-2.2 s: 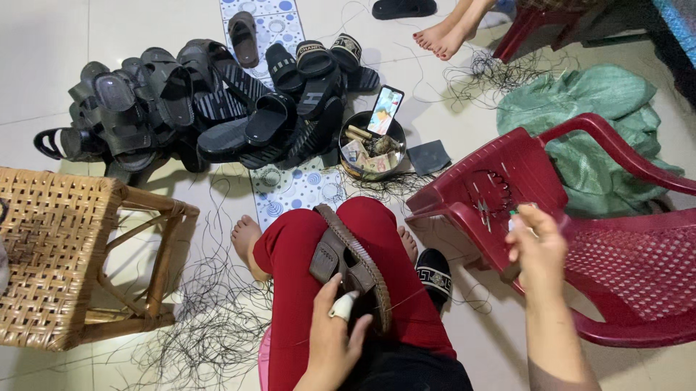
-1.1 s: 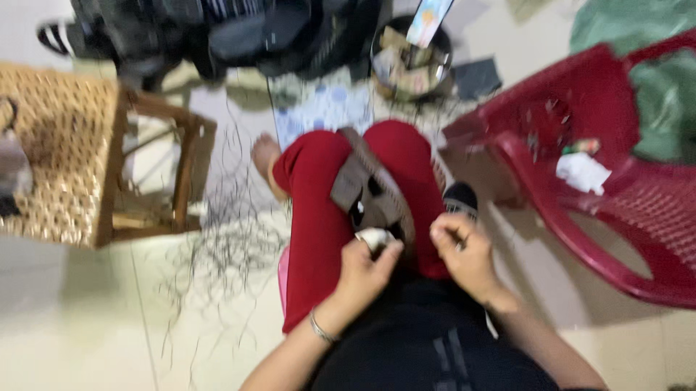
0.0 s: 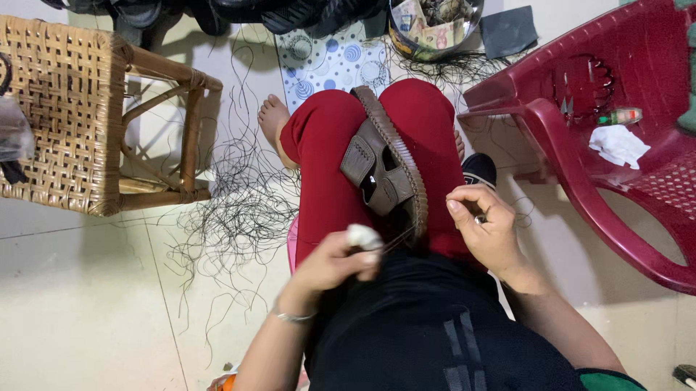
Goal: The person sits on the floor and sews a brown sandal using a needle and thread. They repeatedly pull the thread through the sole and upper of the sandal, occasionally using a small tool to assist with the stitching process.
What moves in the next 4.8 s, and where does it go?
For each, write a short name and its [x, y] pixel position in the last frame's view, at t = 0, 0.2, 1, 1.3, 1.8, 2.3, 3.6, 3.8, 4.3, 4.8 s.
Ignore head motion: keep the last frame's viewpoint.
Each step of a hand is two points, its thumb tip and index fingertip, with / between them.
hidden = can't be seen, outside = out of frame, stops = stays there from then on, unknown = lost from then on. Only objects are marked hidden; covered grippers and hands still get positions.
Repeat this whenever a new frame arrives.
wooden-handled sewing awl: [478, 215] [484, 212] hidden hidden hidden hidden [624, 177] [556, 203] [540, 188] [481, 214]
thin sewing thread: [398, 237] [349, 236] [414, 218] [411, 217] hidden hidden [450, 200] [420, 204] [430, 194] [423, 203]
left hand: [375, 257]/[375, 260] [285, 240]/[286, 239] [408, 229]/[401, 223] [398, 220]/[386, 226] [372, 223]/[369, 228] [407, 268]/[398, 265] [408, 230]/[389, 185] [380, 219]/[371, 202] [418, 216]/[409, 209] [407, 208]/[404, 208]
right hand: [451, 198]/[450, 198] [458, 193]/[456, 192] [433, 209]/[429, 205] [427, 210]/[423, 205] [423, 222]/[419, 210] [414, 246]/[410, 240] [640, 125]/[657, 109] [544, 167]/[556, 152] [516, 165]/[524, 146] [460, 203]/[459, 192]

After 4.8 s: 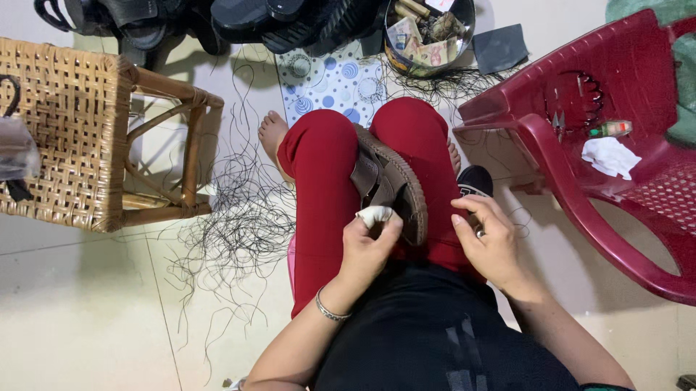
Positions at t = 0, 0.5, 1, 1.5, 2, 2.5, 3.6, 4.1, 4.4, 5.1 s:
brown sandal: [389, 182] [387, 187] [389, 186] [389, 183] [389, 185] [401, 175] [390, 165] [385, 157] stops
wooden-handled sewing awl: [476, 226] [438, 239] [437, 230] [440, 230] [459, 230] [478, 206] [573, 187] [516, 205] [468, 204] [479, 212]
thin sewing thread: [420, 215] [406, 236] [336, 235] [351, 244] [390, 229] [454, 206] [496, 179] [479, 177] [439, 195] [428, 214]
left hand: [404, 220]/[401, 220] [382, 244]/[380, 238] [246, 238]/[238, 239] [407, 222]/[396, 223] [363, 223]/[358, 229] [426, 241]/[408, 178] [451, 222]/[429, 161] [436, 226]/[436, 166] [414, 233]/[418, 176] [415, 222]/[404, 222]
right hand: [456, 215]/[454, 204] [422, 233]/[417, 222] [421, 223]/[416, 216] [425, 220]/[418, 215] [432, 220]/[426, 208] [482, 161]/[484, 167] [570, 143]/[577, 134] [501, 167]/[500, 163] [446, 195]/[448, 194] [458, 200]/[458, 202]

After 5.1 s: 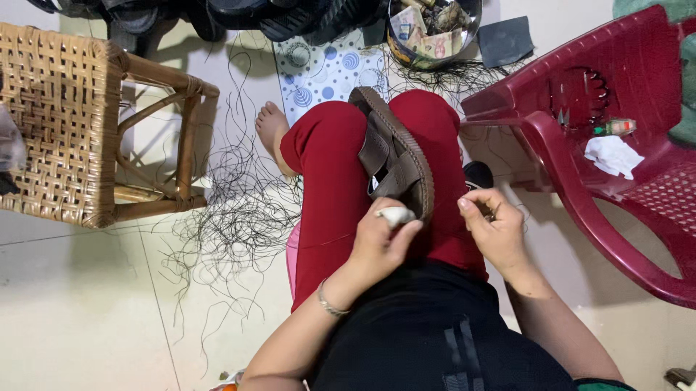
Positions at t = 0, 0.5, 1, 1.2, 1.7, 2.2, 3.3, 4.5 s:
wooden-handled sewing awl: [485, 212] [479, 214] [475, 208] [481, 211] [479, 226] [469, 238] [513, 233] [492, 202]
thin sewing thread: [433, 213] [407, 224] [394, 222] [418, 217] [407, 220] [444, 199] [487, 177] hidden
left hand: [420, 222]/[409, 222] [389, 256]/[385, 248] [347, 219]/[343, 213] [425, 223]/[415, 213] [382, 219]/[375, 229] [420, 248]/[417, 188] [463, 212]/[456, 152] [436, 224]/[433, 164]
right hand: [464, 198]/[464, 200] [456, 202]/[457, 203] [452, 195]/[452, 196] [458, 198]/[458, 200] [445, 209]/[444, 207] [463, 203]/[459, 205] [515, 196]/[513, 197] [458, 195]/[472, 178]

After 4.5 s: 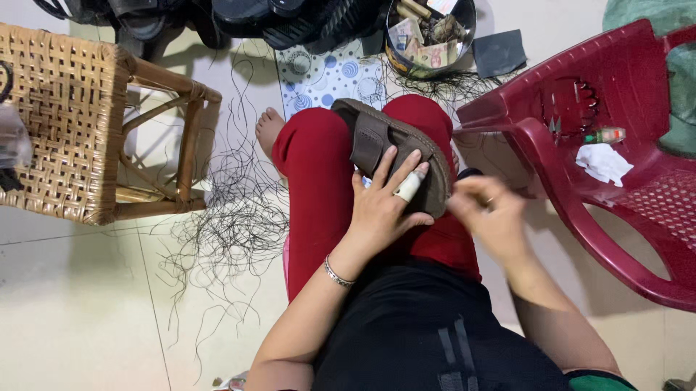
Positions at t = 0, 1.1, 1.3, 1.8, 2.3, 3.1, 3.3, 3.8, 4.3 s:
wooden-handled sewing awl: [484, 204] [484, 216] [480, 217] [483, 223] [476, 225] [473, 223] [476, 224] [508, 209] [483, 206]
thin sewing thread: hidden [439, 209] [414, 219] [440, 208] [412, 202] [436, 207] [433, 209] [396, 206] [413, 213]
left hand: [431, 225]/[427, 167] [426, 236]/[414, 229] [388, 240]/[380, 236] [439, 226]/[423, 221] [386, 207]/[381, 202] [434, 215]/[425, 210] [427, 221]/[422, 218] [210, 215]/[202, 214] [376, 204]/[376, 210]
right hand: [451, 198]/[465, 182] [462, 197]/[457, 192] [454, 199]/[452, 194] [458, 207]/[452, 198] [444, 210]/[444, 199] [451, 204]/[444, 200] [454, 204]/[447, 200] [488, 180]/[483, 174] [462, 187]/[457, 183]

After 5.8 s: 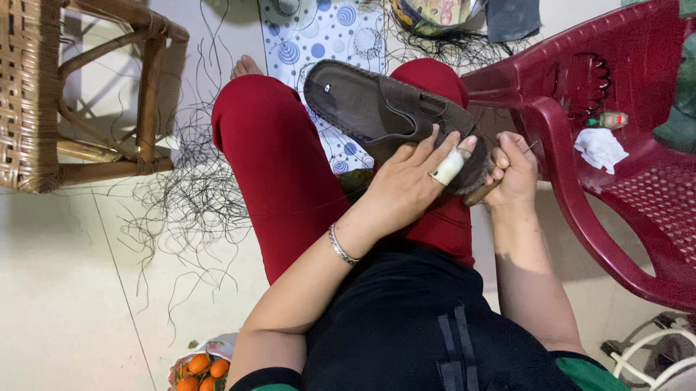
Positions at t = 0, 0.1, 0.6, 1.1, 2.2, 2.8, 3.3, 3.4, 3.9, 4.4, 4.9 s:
brown sandal: [397, 123] [396, 124] [390, 122] [384, 114] [434, 145] [424, 150] stops
wooden-handled sewing awl: [495, 181] [494, 183] [504, 168] [503, 159] [468, 74] [453, 87] stops
thin sewing thread: [492, 152] [491, 155] [489, 161] [488, 156] [465, 117] [456, 120] stops
left hand: [442, 193]/[466, 144] [433, 187]/[459, 144] [423, 182]/[449, 125] [417, 174]/[438, 109] [428, 202]/[401, 151] [416, 200]/[394, 148] stops
right hand: [504, 136]/[503, 138] [504, 136]/[502, 138] [502, 133]/[503, 135] [494, 129]/[494, 131] [464, 53]/[463, 57] [450, 56]/[452, 64] [450, 56]/[454, 64] [449, 57]/[454, 65] [448, 60]/[449, 70] [448, 59]/[453, 68] [451, 59]/[455, 69]

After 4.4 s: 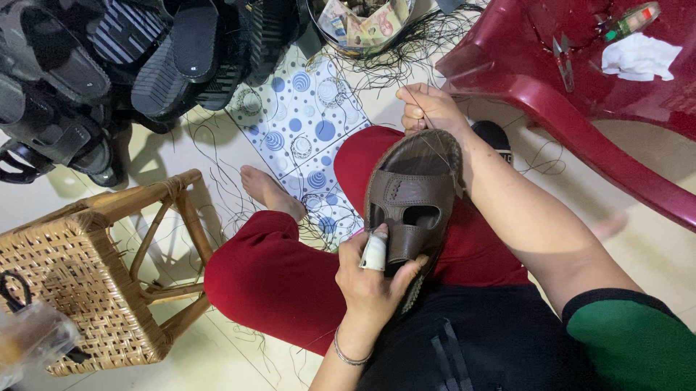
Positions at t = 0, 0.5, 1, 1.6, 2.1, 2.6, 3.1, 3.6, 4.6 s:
brown sandal: [411, 206] [412, 206] [413, 206] [425, 198] [368, 211] [370, 207] [366, 208] [370, 199] [371, 202]
wooden-handled sewing awl: [421, 112] [422, 112] [422, 111] [435, 174] [450, 245] [522, 281] [502, 215] [467, 243] [471, 254]
thin sewing thread: [438, 141] [439, 140] [440, 139] [428, 200] [415, 268] [418, 264] [422, 259] [425, 255] [393, 276]
left hand: [421, 261]/[379, 227] [420, 262]/[379, 227] [420, 260]/[380, 226] [374, 247]/[365, 226] [384, 262]/[363, 237] [435, 276]/[392, 236] [429, 281]/[395, 262] [415, 286]/[405, 283] [335, 309]/[333, 304]
right hand: [399, 88]/[408, 93] [400, 88]/[410, 94] [403, 89]/[410, 93] [422, 126]/[428, 126] [430, 225]/[421, 219] [525, 252]/[517, 249] [472, 203]/[492, 191] [446, 240]/[436, 228] [439, 222]/[430, 216]

